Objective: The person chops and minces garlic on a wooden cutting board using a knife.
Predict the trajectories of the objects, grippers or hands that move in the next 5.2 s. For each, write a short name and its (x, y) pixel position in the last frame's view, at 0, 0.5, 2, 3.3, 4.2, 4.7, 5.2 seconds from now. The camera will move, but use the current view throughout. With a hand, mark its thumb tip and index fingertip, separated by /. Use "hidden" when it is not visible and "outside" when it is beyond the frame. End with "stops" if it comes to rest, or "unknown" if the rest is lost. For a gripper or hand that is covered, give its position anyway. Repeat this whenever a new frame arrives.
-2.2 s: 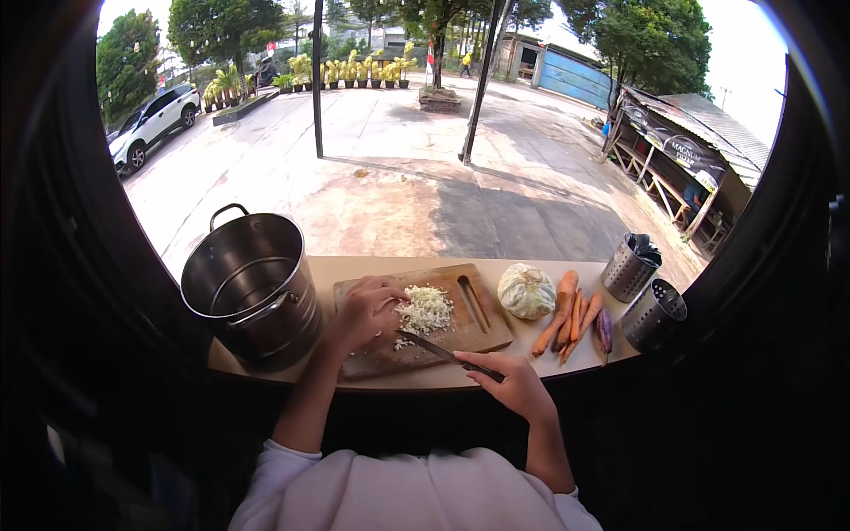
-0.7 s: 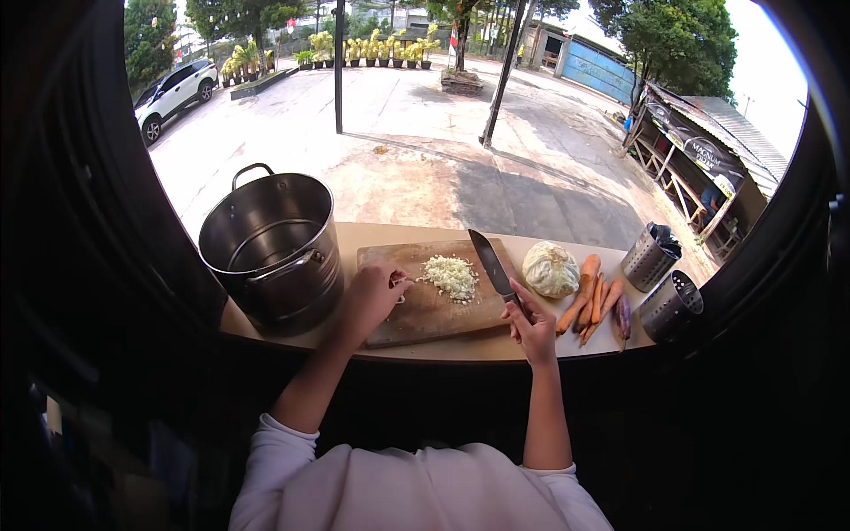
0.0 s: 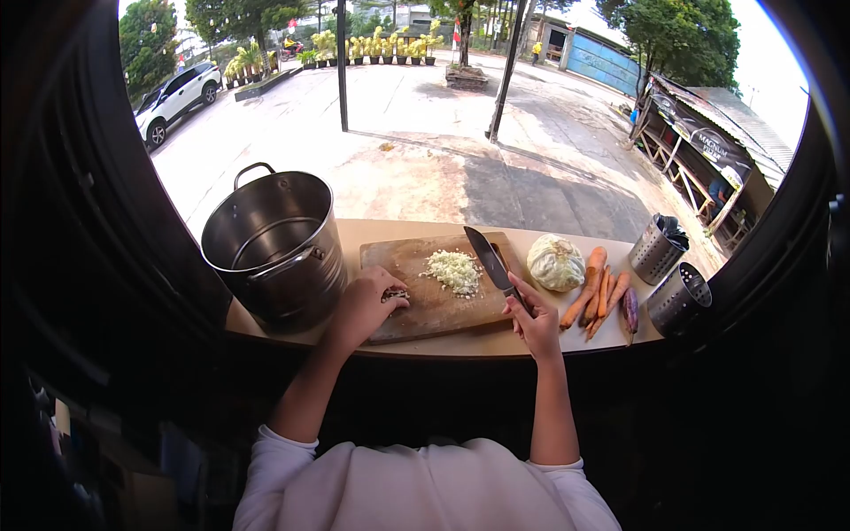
kitchen knife: (499, 275) (498, 275) (448, 322) (444, 328) (446, 321) stops
small bunch of garlic slivers: (396, 295) (410, 302) stops
right hand: (508, 299)/(510, 275) (507, 301)/(508, 275) (470, 349)/(458, 318) (466, 359)/(454, 329) (467, 350)/(454, 320) (456, 358)/(442, 327) (459, 349)/(448, 319)

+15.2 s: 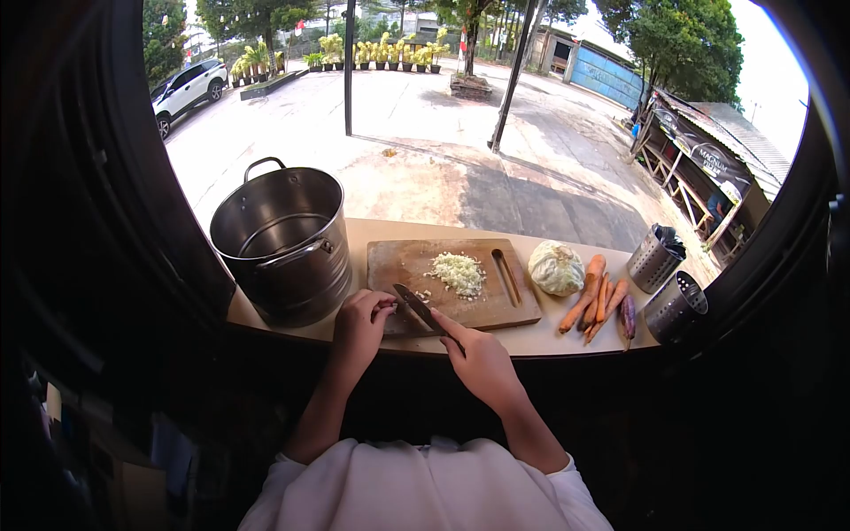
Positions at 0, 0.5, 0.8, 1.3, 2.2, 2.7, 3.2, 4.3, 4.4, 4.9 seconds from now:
kitchen knife: (429, 316) (426, 320) (422, 319) (418, 314) (415, 314) (415, 316) (417, 313) (417, 315) (421, 318) (448, 296)
small bunch of garlic slivers: (397, 303) (396, 304) (393, 305) (393, 304) (393, 303) (394, 304) (396, 306) (393, 303) (397, 303) (420, 298)
left hand: (388, 310)/(389, 300) (388, 309)/(385, 301) (390, 307)/(387, 303) (391, 306)/(387, 302) (390, 307)/(386, 304) (391, 308)/(386, 304) (392, 308)/(385, 305) (391, 308)/(387, 304) (391, 308)/(387, 305) (428, 315)/(450, 286)
right hand: (445, 340)/(435, 311) (444, 344)/(432, 314) (441, 345)/(429, 316) (438, 334)/(424, 308) (431, 336)/(421, 308) (432, 338)/(422, 311) (433, 338)/(424, 307) (434, 338)/(422, 310) (439, 337)/(428, 307) (458, 321)/(460, 292)

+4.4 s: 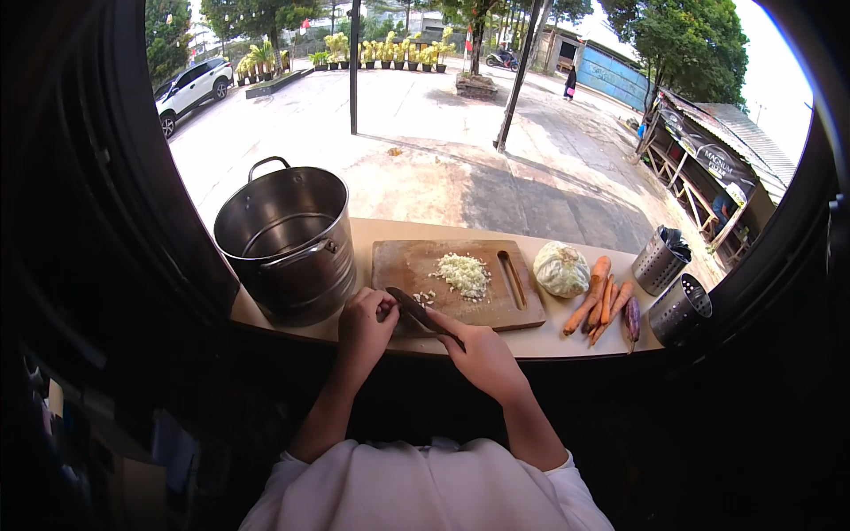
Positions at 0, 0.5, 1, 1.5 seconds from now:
kitchen knife: (425, 319) (453, 297) (474, 296) (475, 308)
small bunch of garlic slivers: (402, 303) (424, 298) stops
left hand: (396, 308)/(391, 305) (432, 316)/(454, 287) (431, 303)/(436, 265) (440, 313)/(451, 297)
right hand: (443, 338)/(433, 308) (463, 322)/(464, 293) (484, 324)/(488, 297) (499, 332)/(504, 308)

